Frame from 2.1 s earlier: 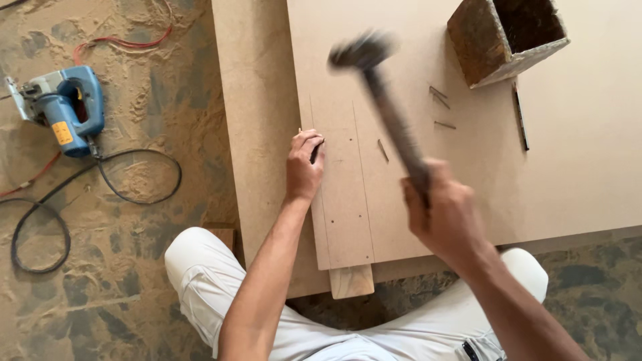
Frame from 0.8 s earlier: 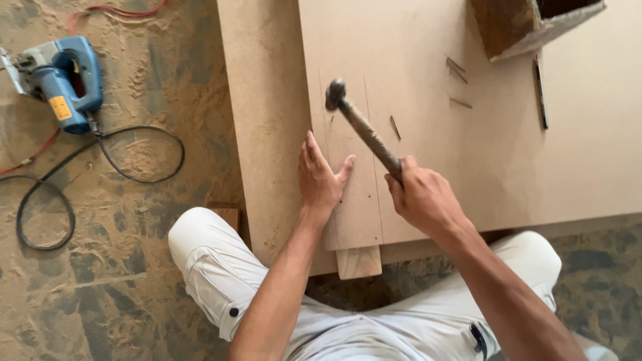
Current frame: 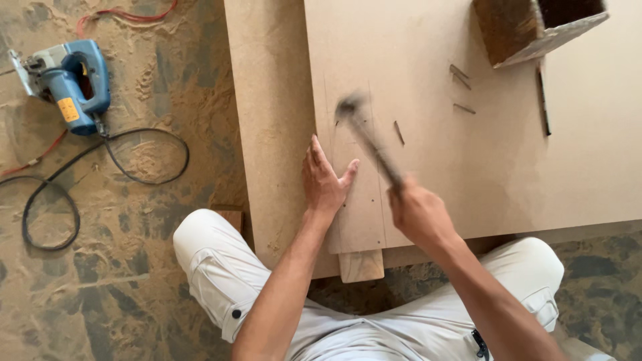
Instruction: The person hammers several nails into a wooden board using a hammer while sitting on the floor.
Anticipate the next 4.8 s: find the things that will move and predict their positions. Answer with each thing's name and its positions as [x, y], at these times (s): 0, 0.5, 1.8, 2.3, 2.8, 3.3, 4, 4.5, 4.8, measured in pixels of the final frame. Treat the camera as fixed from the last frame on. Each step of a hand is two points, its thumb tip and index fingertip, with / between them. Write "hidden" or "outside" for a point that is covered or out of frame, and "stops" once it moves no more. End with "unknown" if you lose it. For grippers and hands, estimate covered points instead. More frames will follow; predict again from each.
ball-peen hammer: [369, 140] [368, 135] [359, 142] [356, 136] [371, 130] [385, 127] [361, 145] [362, 141] [407, 128]
left hand: [356, 163]/[310, 137] [356, 161]/[311, 136] [354, 161]/[308, 135] [355, 159]/[310, 133] [352, 160]/[306, 136] [354, 173]/[309, 148] [356, 198]/[316, 171] stops
right hand: [401, 181]/[409, 179] [389, 187]/[402, 185] [390, 186]/[397, 181] [382, 180]/[394, 177] [391, 186]/[404, 183] [400, 196]/[411, 188] [382, 186]/[392, 185] [383, 183]/[394, 182] [398, 182]/[410, 183]

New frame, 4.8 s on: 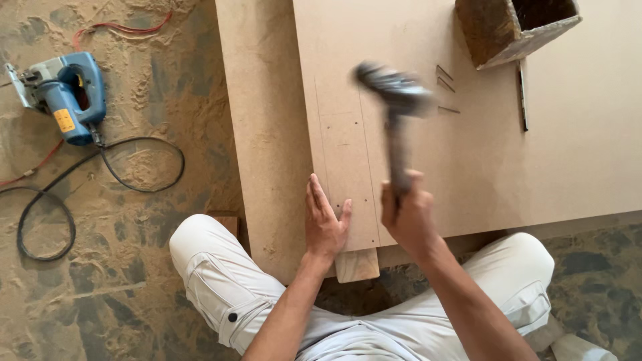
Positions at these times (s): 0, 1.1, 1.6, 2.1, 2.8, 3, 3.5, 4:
ball-peen hammer: [396, 130] [477, 155] [481, 146] [476, 141] [471, 137] [472, 136] [448, 150] [378, 182]
thin metal nail: [445, 83] hidden [327, 148] [328, 158] [330, 159] [333, 163] stops
left hand: [348, 201]/[309, 175] [421, 90]/[431, 83] [322, 146]/[326, 137] [328, 156]/[327, 149] [330, 158]/[328, 152] [332, 162]/[330, 156] [331, 168]/[331, 160] [333, 169]/[333, 162]
right hand: [389, 182]/[401, 183] [441, 178]/[440, 184] [446, 171]/[445, 177] [444, 167]/[442, 174] [440, 165]/[439, 174] [444, 165]/[441, 174] [445, 207]/[446, 202] [408, 229]/[418, 229]

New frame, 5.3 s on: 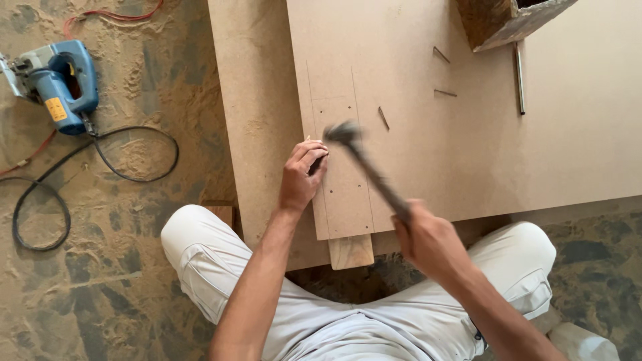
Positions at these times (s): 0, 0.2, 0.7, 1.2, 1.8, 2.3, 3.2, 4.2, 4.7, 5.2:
ball-peen hammer: [371, 170] [376, 158] [384, 149] [375, 160] [445, 133] [520, 163] [484, 153] [426, 173] [367, 168] [470, 150]
left hand: [326, 158]/[324, 151] [325, 159]/[324, 154] [324, 161]/[321, 148] [348, 185]/[301, 161] [349, 182]/[304, 160] [349, 184]/[304, 162] [351, 186]/[294, 158] stops
right hand: [402, 215]/[409, 204] [404, 223]/[411, 222] [404, 212]/[410, 209] [401, 210]/[413, 206] [420, 216]/[432, 209] [424, 217]/[432, 219] [411, 222]/[423, 220] [408, 221]/[413, 219] [386, 220]/[395, 209] [421, 229]/[428, 229]

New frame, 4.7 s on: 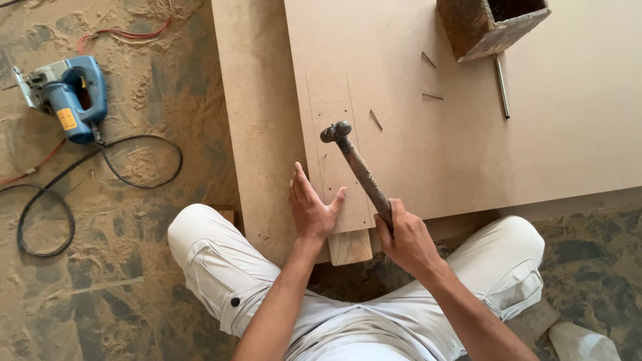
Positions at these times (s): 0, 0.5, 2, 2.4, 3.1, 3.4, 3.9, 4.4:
ball-peen hammer: [359, 168] [448, 146] [348, 185] [350, 182] [376, 149] [352, 176] [346, 173] [354, 167]
right hand: [378, 217]/[386, 206] [409, 220]/[415, 220] [378, 221]/[384, 211] [378, 222]/[386, 218] [395, 214]/[404, 202] [379, 213]/[386, 202] [371, 215]/[379, 210] [378, 212]/[389, 211]

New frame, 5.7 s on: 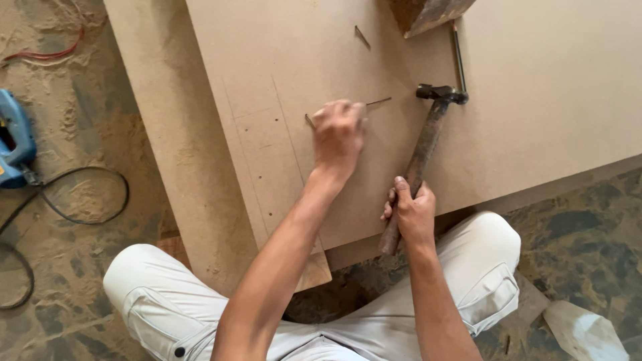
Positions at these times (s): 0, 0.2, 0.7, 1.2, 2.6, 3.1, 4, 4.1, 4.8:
ball-peen hammer: [424, 142] [425, 142] [422, 137] [419, 136] [348, 149] [349, 153] [348, 158] [404, 140] [326, 176]
thin metal nail: [310, 121] [310, 121] [268, 128] [279, 155] [280, 162] [279, 163] [277, 167] stops
left hand: [359, 115]/[359, 108] [303, 116]/[296, 116] [273, 134]/[272, 132] [285, 149]/[282, 145] [291, 160]/[288, 155] stops
right hand: [398, 176]/[397, 185] [398, 176]/[397, 186] [398, 171]/[397, 181] [395, 169]/[395, 178] [377, 218]/[383, 213] [370, 223]/[379, 216] [376, 229]/[383, 222] [382, 227]/[391, 222] [353, 224]/[366, 219]

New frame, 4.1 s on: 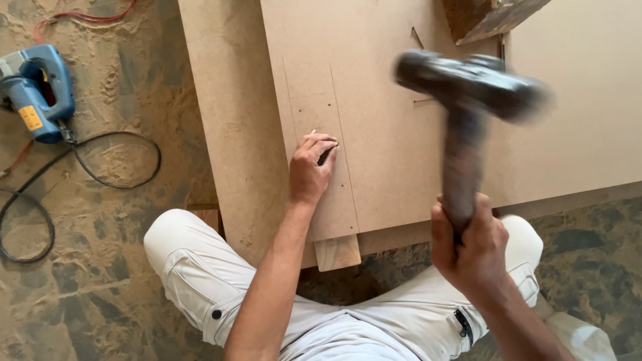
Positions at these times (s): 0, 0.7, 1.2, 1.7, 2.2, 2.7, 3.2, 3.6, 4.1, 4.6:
ball-peen hammer: [463, 130] [372, 163] [372, 166] [366, 148] [363, 158] [372, 151] [394, 137] [369, 155] [373, 150] [417, 124]
left hand: [335, 149]/[334, 144] [333, 151]/[331, 146] [330, 151]/[329, 148] [328, 187]/[329, 172] [330, 188]/[330, 172] [328, 187]/[330, 173] [330, 190]/[332, 176] [331, 188]/[330, 172] [328, 190]/[331, 176] [329, 191]/[332, 177]
right hand: [433, 212]/[440, 208] [395, 210]/[407, 207] [395, 208]/[404, 206] [394, 197]/[403, 193] [387, 206]/[396, 202] [393, 201]/[402, 196] [406, 205]/[415, 197] [396, 205]/[402, 201] [393, 207]/[403, 196] [416, 204]/[420, 211]

